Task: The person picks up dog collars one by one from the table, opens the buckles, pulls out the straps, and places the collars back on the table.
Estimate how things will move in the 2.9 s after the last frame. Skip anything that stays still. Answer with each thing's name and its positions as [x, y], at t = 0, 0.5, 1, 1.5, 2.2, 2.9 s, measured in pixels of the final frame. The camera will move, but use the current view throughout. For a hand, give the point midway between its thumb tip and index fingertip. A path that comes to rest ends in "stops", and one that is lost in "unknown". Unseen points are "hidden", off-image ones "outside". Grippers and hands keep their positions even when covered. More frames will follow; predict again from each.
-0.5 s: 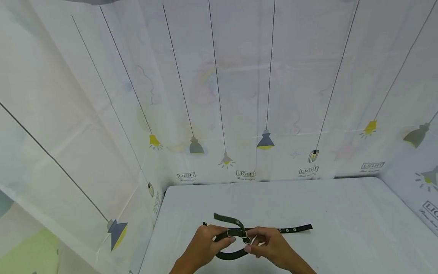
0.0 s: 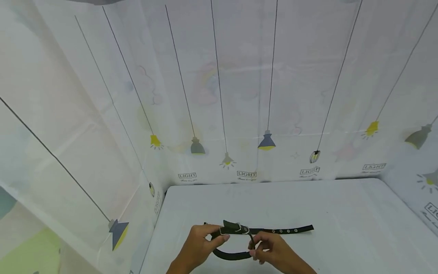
dark green dog collar: [233, 256] [233, 258] [237, 254] [236, 250] [255, 256] [258, 263]
left hand: [234, 233] [235, 233] [233, 230] [227, 226] [215, 241] [214, 258]
right hand: [255, 246] [252, 239] [260, 240] [264, 240] [303, 247] [317, 261]

